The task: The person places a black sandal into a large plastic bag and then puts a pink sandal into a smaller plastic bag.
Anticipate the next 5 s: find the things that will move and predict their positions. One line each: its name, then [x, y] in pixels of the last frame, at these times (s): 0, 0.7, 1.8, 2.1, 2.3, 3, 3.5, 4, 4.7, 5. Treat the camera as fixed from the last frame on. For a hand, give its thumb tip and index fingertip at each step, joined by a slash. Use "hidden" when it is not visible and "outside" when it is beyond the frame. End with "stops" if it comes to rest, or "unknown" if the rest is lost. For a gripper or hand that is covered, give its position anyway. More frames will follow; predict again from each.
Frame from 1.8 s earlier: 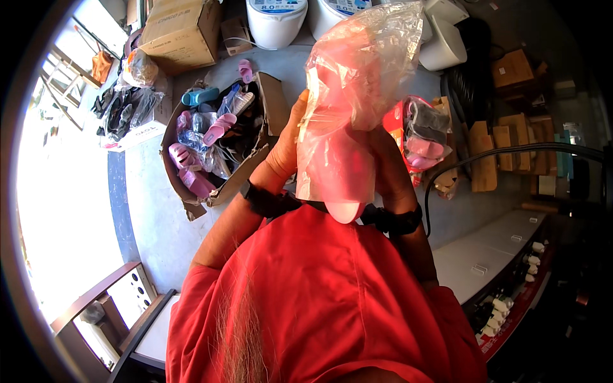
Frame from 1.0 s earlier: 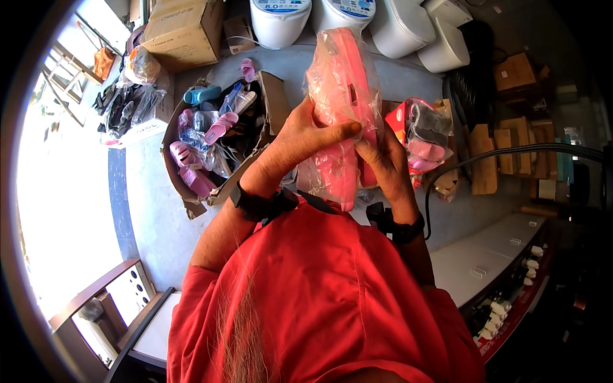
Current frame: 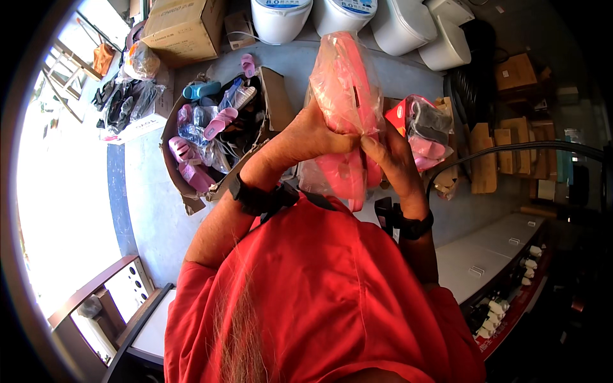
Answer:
pink sandals in a clear plastic bag: [347, 119] [350, 114] [353, 112] [355, 110] [351, 112] [334, 98] [328, 94] [320, 86] [329, 79] [333, 83]
left hand: [361, 139]/[366, 102] [365, 123]/[354, 87] [339, 96]/[351, 88] [329, 86]/[356, 92] [333, 85]/[356, 93] [308, 73]/[337, 73] [301, 72]/[332, 72] [294, 65]/[324, 62] [333, 76]/[325, 62] [342, 87]/[323, 65]
right hand: [367, 136]/[364, 111] [365, 133]/[366, 109] [365, 142]/[363, 109] [372, 136]/[370, 109] [366, 135]/[364, 112] [355, 141]/[381, 109] [348, 148]/[356, 114] [346, 145]/[356, 108] [355, 122]/[366, 90] [352, 122]/[352, 102]

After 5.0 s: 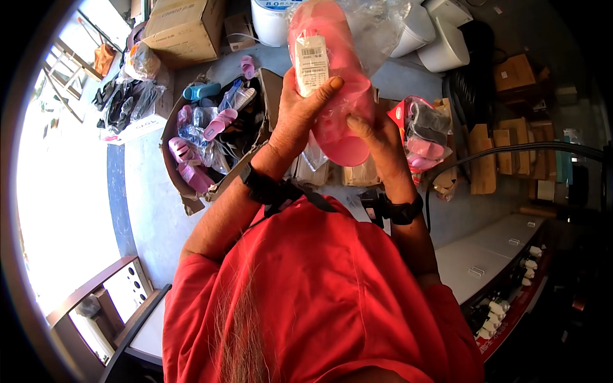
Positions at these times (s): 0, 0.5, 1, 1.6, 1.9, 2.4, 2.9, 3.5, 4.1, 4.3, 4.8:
pink sandals in a clear plastic bag: [331, 80] [339, 79] [353, 94] [345, 108] [340, 104] [342, 105] [355, 102] [388, 117] [399, 143] [428, 180] [444, 249]
left hand: [340, 83]/[322, 63] [355, 114]/[326, 71] [311, 66]/[293, 40] [328, 59]/[312, 45] [312, 49]/[306, 37] [295, 50]/[289, 48] [312, 65]/[330, 63] [388, 113]/[379, 104] [367, 135]/[359, 113] [328, 126]/[326, 116] [339, 157]/[339, 153]
right hand: [350, 118]/[351, 99] [367, 120]/[367, 97] [380, 129]/[379, 119] [378, 136]/[377, 125] [384, 127]/[375, 112] [417, 123]/[399, 110] [414, 126]/[398, 110] [416, 134]/[401, 116] [401, 157]/[397, 151] [429, 189]/[425, 187] [448, 254]/[443, 251]

